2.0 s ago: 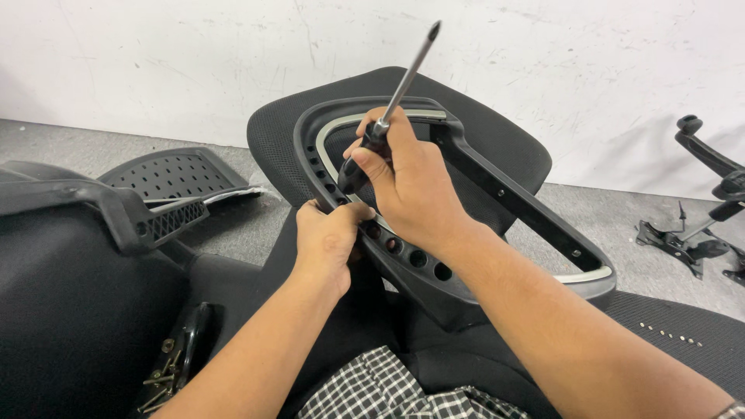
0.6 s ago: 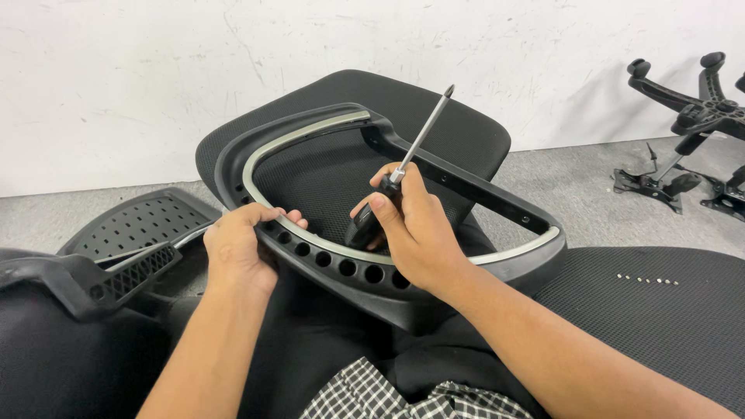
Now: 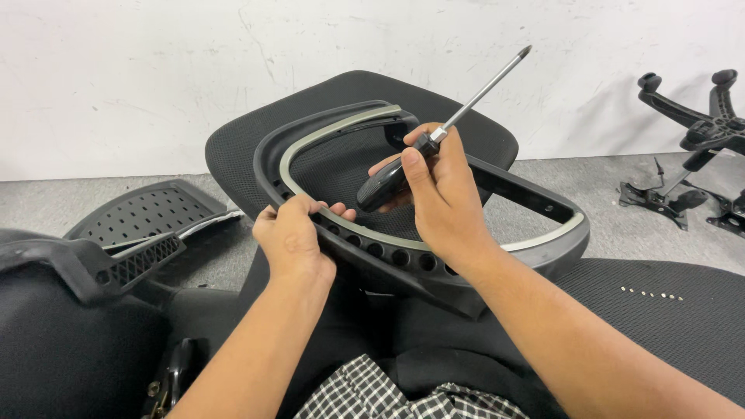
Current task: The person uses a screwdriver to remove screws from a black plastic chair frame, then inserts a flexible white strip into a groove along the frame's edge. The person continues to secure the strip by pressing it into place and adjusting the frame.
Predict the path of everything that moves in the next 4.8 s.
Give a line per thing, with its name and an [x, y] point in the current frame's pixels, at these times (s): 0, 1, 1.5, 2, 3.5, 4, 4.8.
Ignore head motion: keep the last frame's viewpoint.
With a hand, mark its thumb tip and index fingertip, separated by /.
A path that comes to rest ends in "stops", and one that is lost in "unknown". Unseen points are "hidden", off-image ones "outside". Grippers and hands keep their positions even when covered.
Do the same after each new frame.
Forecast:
black-handled screwdriver: [439, 134] [321, 120] [331, 115] [397, 130] [335, 88] [360, 85] [360, 86]
black plastic chair armrest frame: [388, 256] [394, 256] [396, 257] [367, 247] [391, 259] [390, 256] [400, 265]
flexible white strip: [325, 212] [302, 193] [302, 193] [325, 212] [333, 221] [333, 218] [341, 231]
left hand: [311, 201]/[303, 199] [325, 200]/[304, 196] [325, 202]/[306, 198] [288, 173]/[299, 188] [297, 175]/[298, 188] [296, 168]/[294, 166] [317, 178]/[283, 182]
right hand: [413, 149]/[407, 140] [305, 154]/[314, 141] [312, 143]/[321, 134] [371, 140]/[365, 141] [307, 113]/[317, 102] [331, 103]/[338, 93] [341, 111]/[347, 100]

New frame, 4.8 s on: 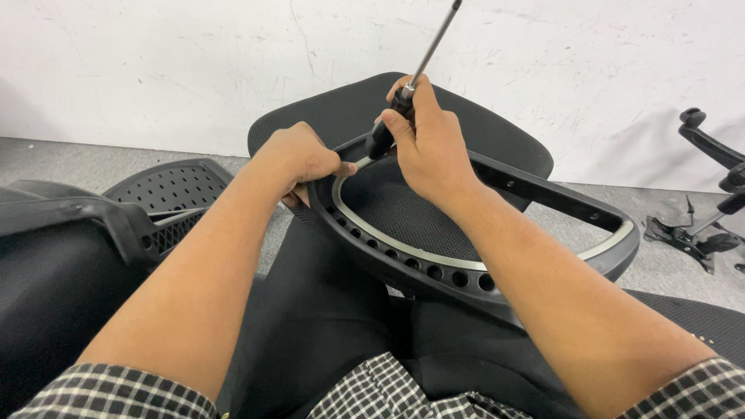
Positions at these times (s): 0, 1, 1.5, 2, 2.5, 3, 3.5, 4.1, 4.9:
black-handled screwdriver: [410, 88] [431, 84] [446, 84] [449, 85] [479, 75] [474, 77] [477, 79] [513, 63] [506, 68]
left hand: [351, 175]/[315, 175] [368, 159]/[345, 153] [379, 157]/[362, 150] [393, 150]/[376, 146] [404, 143]/[381, 138] [415, 141]/[390, 130] [413, 142]/[392, 140] [415, 141]/[395, 144] [409, 141]/[397, 154]
right hand: [387, 111]/[394, 101] [409, 104]/[414, 90] [420, 103]/[429, 88] [427, 106]/[434, 94] [449, 88]/[456, 76] [452, 95]/[457, 82] [456, 100]/[463, 87] [480, 75]/[488, 61] [480, 83]/[485, 69]

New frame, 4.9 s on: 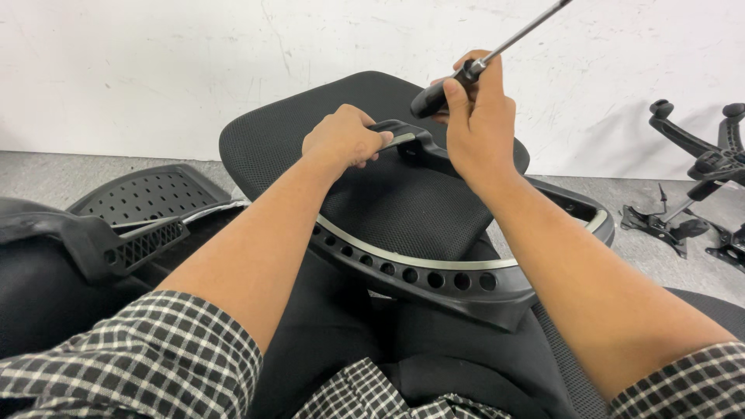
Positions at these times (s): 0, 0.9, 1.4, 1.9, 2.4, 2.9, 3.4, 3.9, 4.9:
black-handled screwdriver: [478, 65] [496, 172] [492, 189] stops
black plastic chair armrest frame: [399, 274] [396, 278] [394, 290] [393, 296] [400, 297] [400, 298] [400, 298] [423, 300] [397, 294]
flexible white strip: [353, 241] [342, 243] [338, 255] [333, 263] [340, 263] [359, 273] [359, 273] [311, 242] [306, 235]
left hand: [388, 139]/[376, 153] [386, 140]/[367, 132] [376, 171]/[352, 148] [364, 174]/[342, 165] [368, 202]/[350, 149] [368, 261]/[350, 214] [372, 320]/[373, 243] [396, 328]/[410, 268] [389, 327]/[394, 274]
right hand: [454, 81]/[458, 66] [470, 187]/[468, 176] [469, 201]/[468, 191] [473, 200]/[467, 192] [473, 200]/[468, 193] [473, 196]/[469, 197] stops

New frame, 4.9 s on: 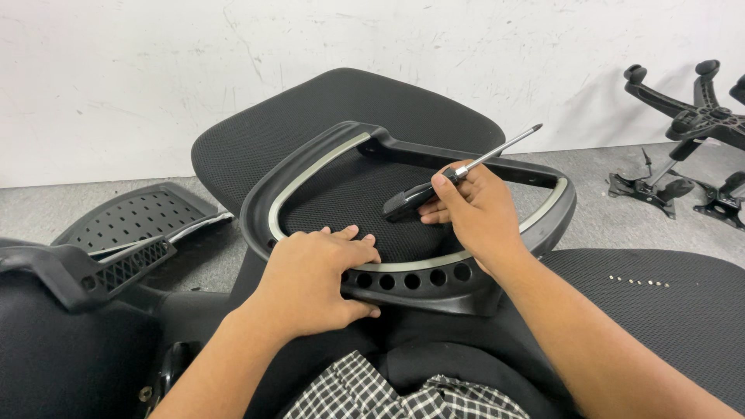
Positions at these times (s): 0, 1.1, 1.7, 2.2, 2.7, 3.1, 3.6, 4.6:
black-handled screwdriver: [461, 173] [462, 173] [562, 138] [548, 171] [511, 182] [498, 189] [489, 186] [458, 176]
black plastic chair armrest frame: [375, 283] [400, 283] [376, 238] [384, 93] [269, 105] [273, 154] [284, 168] [291, 169]
flexible white strip: [278, 235] [291, 247] [262, 205] [413, 67] hidden hidden hidden hidden
left hand: [369, 315]/[370, 264] [366, 306]/[372, 271] [349, 259]/[341, 232] [340, 171]/[313, 140] [286, 46]/[283, 68] [254, 102]/[264, 123] [265, 135]/[271, 148] [261, 133]/[250, 167]
right hand: [437, 175]/[435, 179] [439, 178]/[434, 177] [562, 126]/[538, 138] [563, 159]/[519, 162] [525, 170]/[490, 180] [509, 177]/[475, 186] [498, 173]/[466, 183] [438, 178]/[436, 159]

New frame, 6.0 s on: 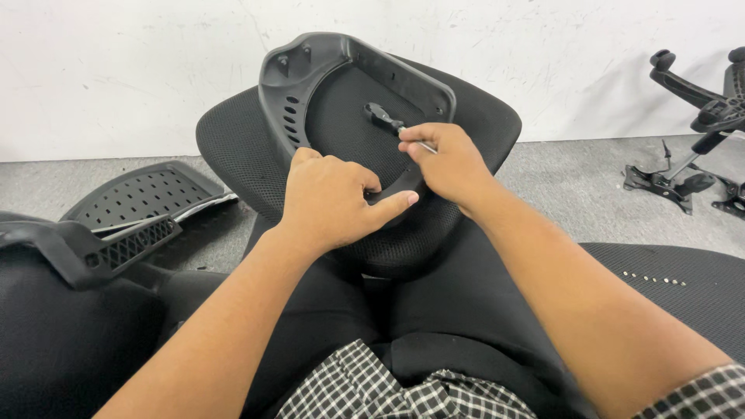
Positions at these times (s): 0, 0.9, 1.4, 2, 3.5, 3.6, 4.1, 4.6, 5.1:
black plastic chair armrest frame: [297, 140] [314, 147] stops
left hand: [412, 204]/[368, 200] [456, 221]/[443, 183] [569, 271]/[573, 224] [565, 307]/[573, 257] [556, 303]/[563, 261] stops
right hand: [407, 143]/[397, 132] [496, 171]/[488, 164] [599, 241]/[594, 236] [615, 270]/[623, 269] [615, 282]/[625, 271] [615, 284]/[627, 273] [623, 275]/[624, 270] [621, 265]/[626, 263] [625, 272]/[623, 273]

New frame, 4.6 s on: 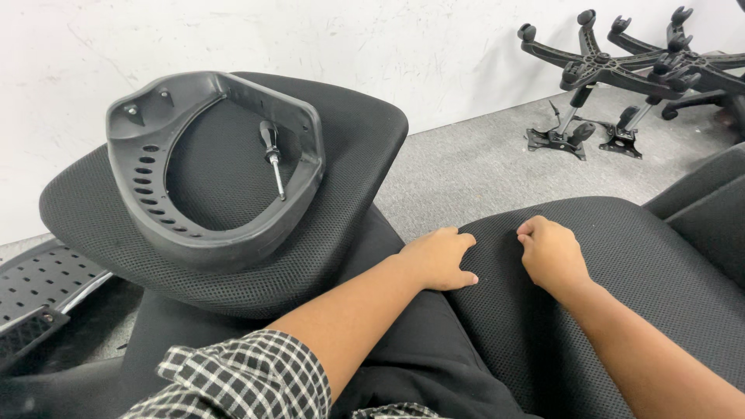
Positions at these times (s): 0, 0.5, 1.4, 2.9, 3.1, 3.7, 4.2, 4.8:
small silver screw: [514, 243] [514, 243] [514, 243] [514, 243] [514, 243] [514, 243] [481, 225] [445, 204]
left hand: [474, 283]/[471, 243] [473, 282]/[469, 243] [472, 280]/[467, 243] [468, 288]/[464, 242] [467, 288]/[463, 241] [469, 286]/[465, 243] [469, 285]/[463, 239] [457, 206]/[449, 207]
right hand: [519, 230]/[523, 227] [523, 235]/[523, 237] [524, 236]/[520, 234] [523, 237]/[522, 231] [526, 240]/[524, 231] [528, 237]/[528, 234] [504, 243]/[507, 225] [452, 204]/[447, 206]

